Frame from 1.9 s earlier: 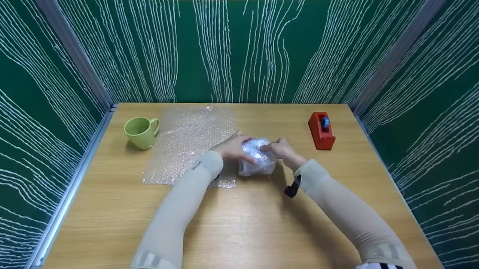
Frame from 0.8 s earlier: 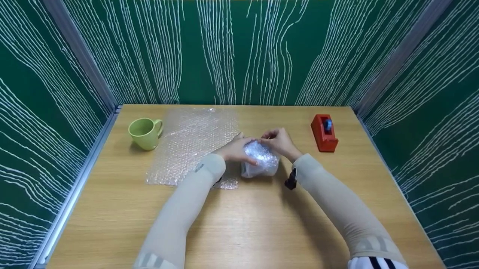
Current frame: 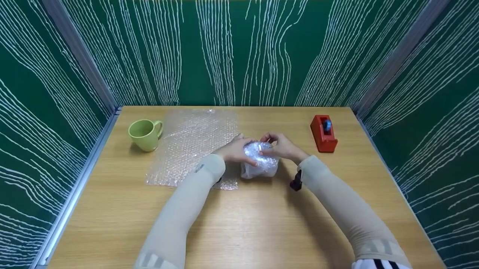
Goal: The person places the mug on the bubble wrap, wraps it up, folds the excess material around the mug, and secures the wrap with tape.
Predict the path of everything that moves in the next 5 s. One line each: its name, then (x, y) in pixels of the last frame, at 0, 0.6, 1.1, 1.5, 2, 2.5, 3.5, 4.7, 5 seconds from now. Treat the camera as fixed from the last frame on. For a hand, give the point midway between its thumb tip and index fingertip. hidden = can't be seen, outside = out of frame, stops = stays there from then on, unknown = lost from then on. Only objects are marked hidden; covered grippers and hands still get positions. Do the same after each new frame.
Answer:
bubble-wrapped mug bundle: (260, 160) (259, 160) (259, 158) (259, 158) (261, 154) (265, 149) (284, 138) (300, 130) (300, 131)
left hand: (268, 152) (265, 150) (264, 154) (261, 153) (265, 150) (270, 146) (254, 149) (227, 151) (220, 152)
right hand: (270, 146) (271, 148) (271, 153) (271, 154) (272, 150) (277, 146) (298, 134) (313, 126) (312, 126)

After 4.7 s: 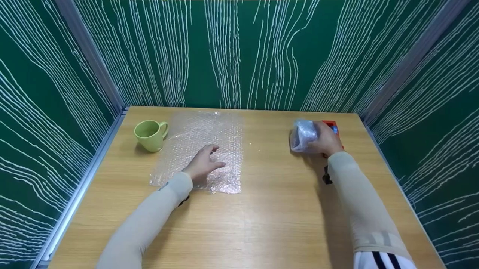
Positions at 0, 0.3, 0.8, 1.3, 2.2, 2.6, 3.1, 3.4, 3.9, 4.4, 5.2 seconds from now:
clear bubble wrap sheet: (202, 150) (202, 150) (202, 150) (202, 150) (202, 151) (203, 150) (212, 154) (219, 157) (224, 160) (226, 160) (237, 171)
left hand: (231, 154) (224, 155) (216, 155) (204, 156) (184, 159) (184, 161) (189, 163) (194, 162) (201, 164) (203, 162) (212, 168)
right hand: (319, 132) (318, 132) (300, 128) (275, 137) (243, 171) (243, 178) (254, 182) (259, 184) (268, 176) (271, 169) (281, 180)

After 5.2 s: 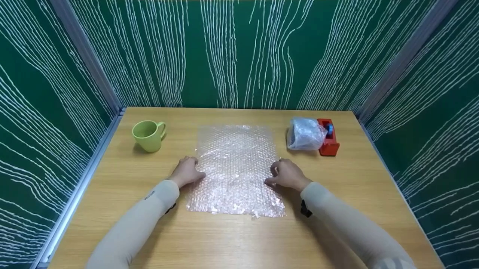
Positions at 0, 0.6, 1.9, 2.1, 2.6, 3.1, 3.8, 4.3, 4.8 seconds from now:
left hand: (211, 167) (215, 172) (185, 135) (177, 132) (161, 128) (155, 127) (151, 128) (153, 129) (156, 130)

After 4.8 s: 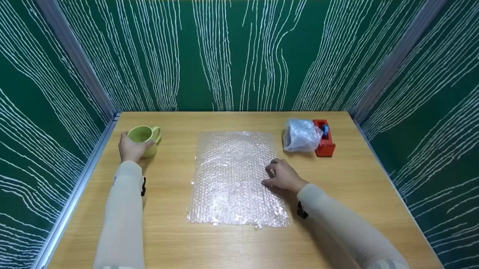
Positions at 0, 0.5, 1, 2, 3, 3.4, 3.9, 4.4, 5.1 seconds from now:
green mug: (144, 141) (152, 140) (172, 139) (215, 148) (240, 157) (242, 160) stops
left hand: (151, 134) (159, 133) (181, 133) (226, 143) (250, 152) (252, 155) (251, 155) (242, 154) (213, 147)

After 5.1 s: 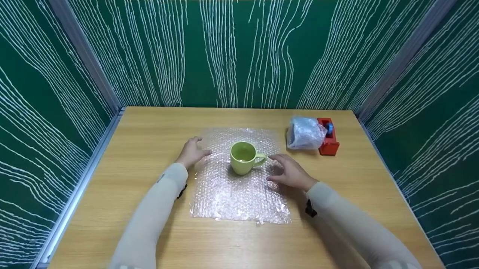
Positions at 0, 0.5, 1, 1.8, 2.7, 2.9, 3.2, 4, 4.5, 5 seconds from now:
left hand: (216, 143) (214, 141) (213, 141) (225, 132) (245, 135) (246, 137) (247, 139) (239, 146) (236, 155) (245, 148)
right hand: (278, 166) (268, 156) (261, 154) (258, 154) (262, 140) (261, 131) (259, 124) (263, 132) (264, 148) (265, 151)

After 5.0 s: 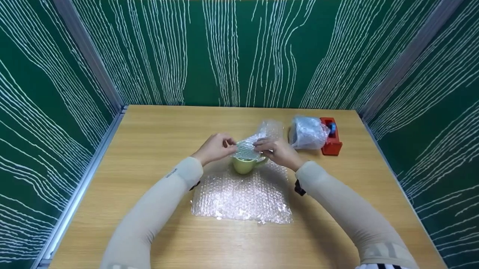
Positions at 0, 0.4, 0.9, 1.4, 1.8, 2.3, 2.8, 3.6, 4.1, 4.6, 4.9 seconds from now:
right hand: (267, 151) (270, 148) (272, 147) (277, 151) (279, 168) (283, 190) (288, 206) (288, 206) (293, 193) (287, 180) (280, 170)

